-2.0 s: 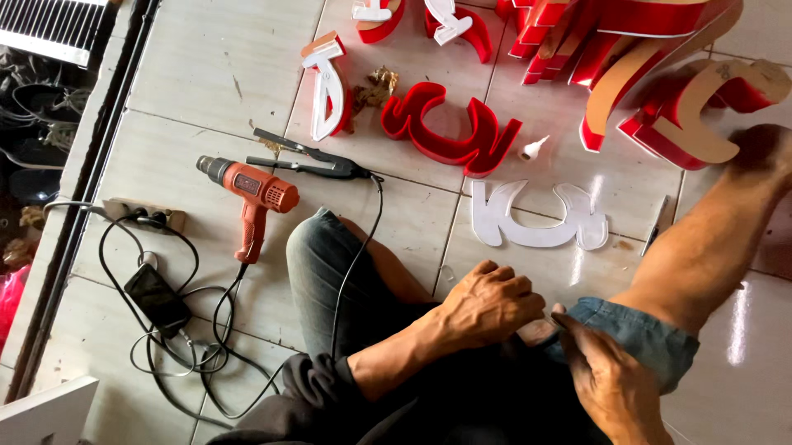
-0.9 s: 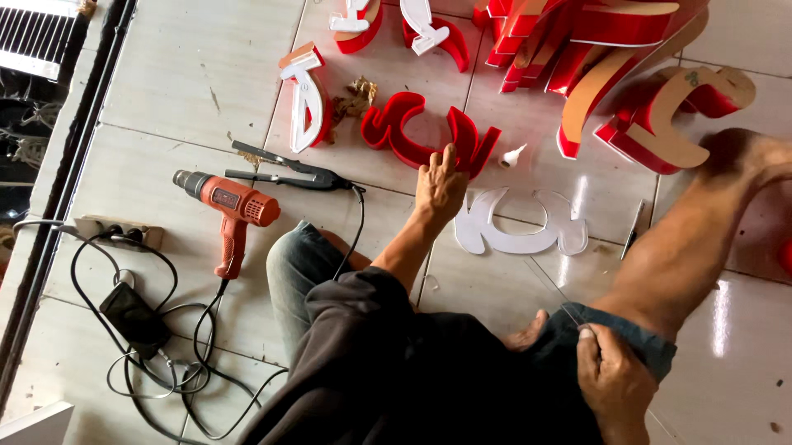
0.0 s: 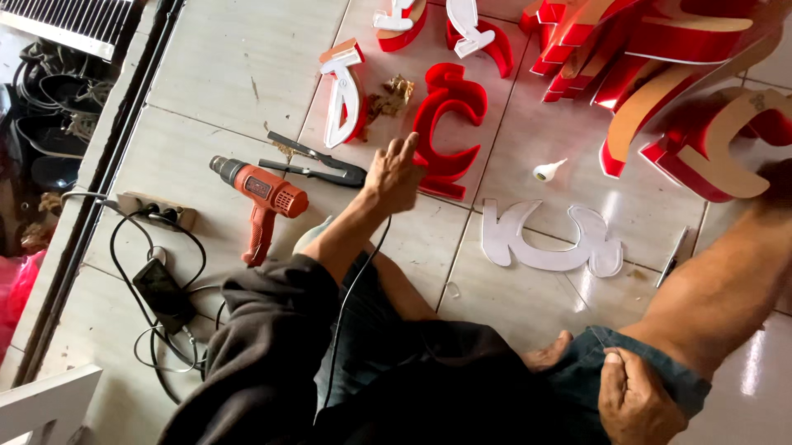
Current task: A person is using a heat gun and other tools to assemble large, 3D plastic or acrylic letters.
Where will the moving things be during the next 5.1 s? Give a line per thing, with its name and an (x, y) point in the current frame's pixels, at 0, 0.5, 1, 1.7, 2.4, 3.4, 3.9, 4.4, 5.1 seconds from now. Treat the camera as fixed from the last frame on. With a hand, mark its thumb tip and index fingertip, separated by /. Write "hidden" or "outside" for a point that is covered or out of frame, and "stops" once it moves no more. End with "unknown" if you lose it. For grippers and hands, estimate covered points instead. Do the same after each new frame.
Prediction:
long thin clear plastic strip: (592, 321) (560, 318) (557, 306) (563, 316) (566, 317) (577, 343) (576, 344) (578, 345) (571, 332)
left hand: (401, 190)/(421, 174) (465, 229)/(482, 202) (522, 299)/(509, 296) (529, 302)/(518, 310) (547, 308)/(521, 304) (553, 326)/(532, 319) (550, 338)/(526, 329) (552, 339)/(523, 327) (551, 327)/(520, 316)
right hand: (623, 356)/(617, 349) (596, 340)/(587, 333) (547, 304)/(556, 307) (550, 319)/(556, 320) (554, 316)/(567, 327) (563, 334)/(571, 346) (555, 341)/(567, 349) (557, 338)/(564, 344) (560, 333)/(565, 334)

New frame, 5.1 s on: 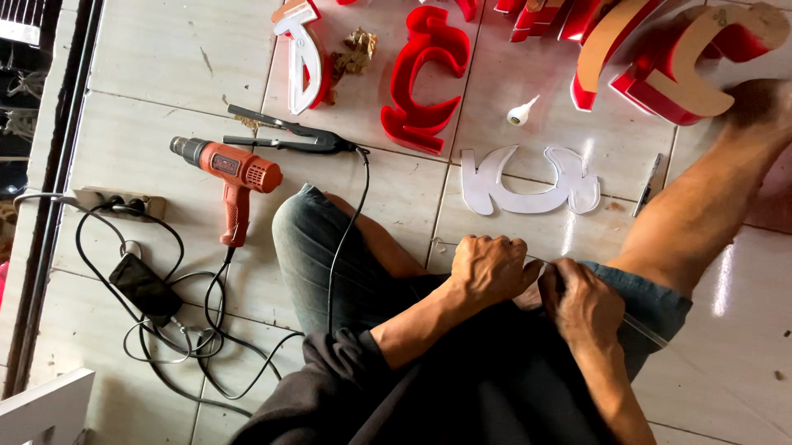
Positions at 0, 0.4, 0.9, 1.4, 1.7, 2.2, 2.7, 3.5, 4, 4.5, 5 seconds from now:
long thin clear plastic strip: (559, 268) (563, 263) (563, 265) (563, 264) (564, 265) (563, 265) (562, 261) (572, 259) (560, 252) (579, 257) hidden
left hand: (540, 265)/(509, 260) (544, 258)/(512, 252) (543, 259)/(512, 254) (543, 259)/(511, 254) (542, 259)/(511, 255) (543, 261)/(512, 256) (541, 253)/(512, 248) (520, 240)/(506, 236) (528, 246)/(519, 244) (528, 238)/(529, 239) (414, 185)/(432, 181)
right hand: (549, 271)/(553, 272) (553, 265)/(556, 269) (550, 267)/(554, 269) (550, 266)/(557, 271) (550, 265)/(556, 272) (555, 263)/(554, 270) (551, 260)/(556, 264) (568, 264)/(569, 259) (542, 253)/(556, 257) (581, 246)/(588, 270) (697, 355)/(683, 352)

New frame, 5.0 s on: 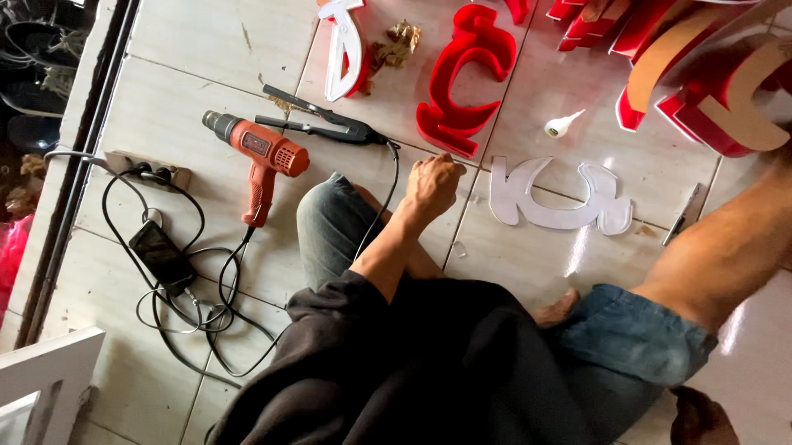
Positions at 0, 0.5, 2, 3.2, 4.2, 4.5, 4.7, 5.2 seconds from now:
orange heat gun: (260, 146) (259, 148) (416, 179) (425, 173) (420, 169) stops
short clear plastic strip: (468, 194) (446, 183) hidden hidden hidden hidden hidden hidden
left hand: (438, 185)/(456, 183) (286, 206)/(234, 164) (426, 221)/(407, 234) (435, 215)/(416, 230) (427, 207)/(405, 227) (423, 212)/(404, 229) (424, 211)/(412, 220) (427, 212)/(413, 224)
right hand: (706, 391)/(691, 386) (683, 316)/(685, 300) (596, 223)/(598, 213) (593, 224)/(591, 214) (588, 225)/(588, 214) stops

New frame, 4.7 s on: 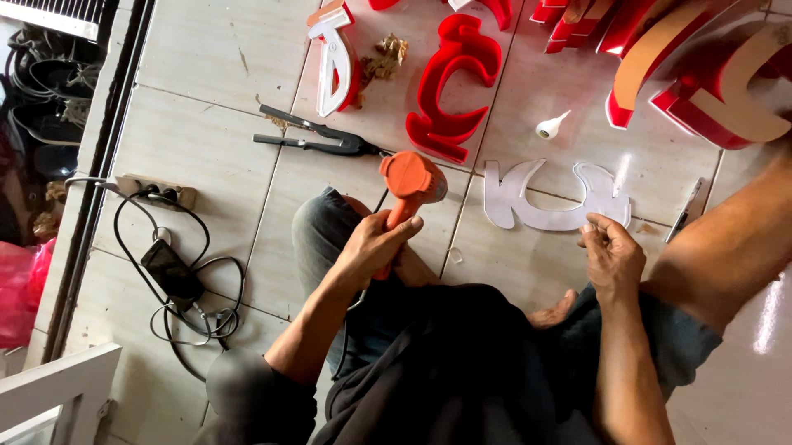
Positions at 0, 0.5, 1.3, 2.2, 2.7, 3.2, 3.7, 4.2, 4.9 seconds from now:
orange heat gun: (410, 179) (408, 178) (421, 182) (411, 179) (404, 176) (429, 181) (415, 176) (415, 176) (440, 181)
left hand: (418, 220)/(408, 230) (421, 221)/(409, 234) (428, 225)/(417, 235) (420, 216)/(400, 235) (414, 215)/(396, 238) (434, 221)/(415, 238) (421, 217)/(406, 234) (420, 216)/(400, 235) (440, 221)/(422, 237)
right hand: (587, 225)/(589, 215) (588, 226)/(590, 216) (607, 227)/(610, 216) (600, 227)/(601, 216) stops

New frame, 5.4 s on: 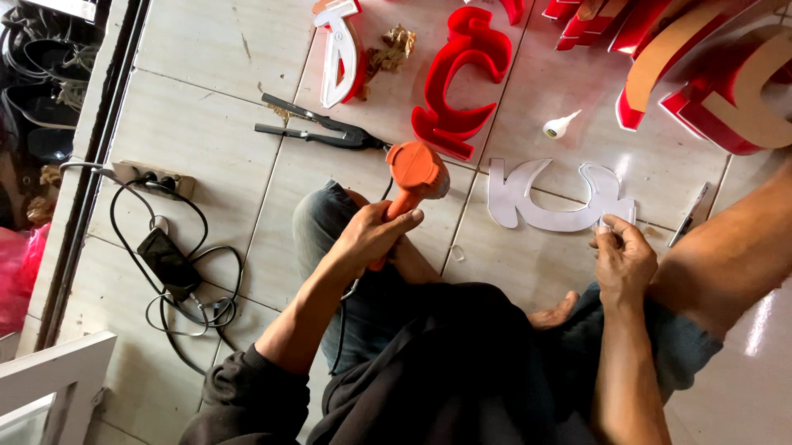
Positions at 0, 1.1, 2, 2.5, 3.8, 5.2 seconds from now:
orange heat gun: (417, 169) (416, 171) (435, 178) (403, 163) (445, 187) (237, 114)
left hand: (422, 211)/(398, 229) (419, 213)/(400, 230) (435, 221)/(416, 234) (411, 204)/(390, 221) (430, 201)/(418, 239) (266, 158)/(230, 140)
right hand: (603, 228)/(604, 218) (602, 228)/(604, 218) (603, 229)/(605, 218) (603, 229)/(605, 218) (602, 229)/(604, 217) (485, 221)/(481, 206)

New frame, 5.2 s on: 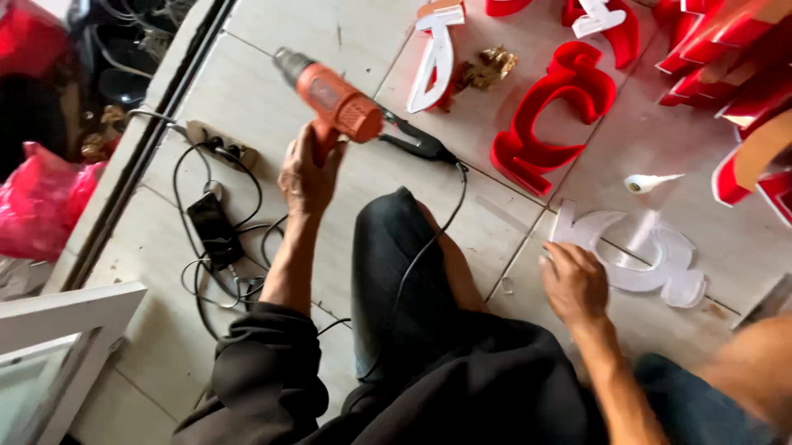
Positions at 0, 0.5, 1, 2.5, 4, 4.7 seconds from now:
orange heat gun: (329, 99) (307, 134) stops
hollow red letter shell: (540, 111) (540, 111) (540, 111) (554, 99) (563, 104) (561, 104)
short clear plastic strip: (502, 213) (511, 208) (515, 159) hidden hidden hidden
left hand: (348, 149)/(317, 123) (356, 159)/(309, 127) (510, 183)/(509, 183) (499, 152)/(494, 138) (494, 140)/(486, 138) (498, 137)/(489, 137)
right hand: (546, 256)/(547, 240) (529, 225)/(533, 219) (540, 144)/(540, 137) (507, 133)/(511, 127) (508, 131)/(512, 129) (508, 131)/(509, 113)

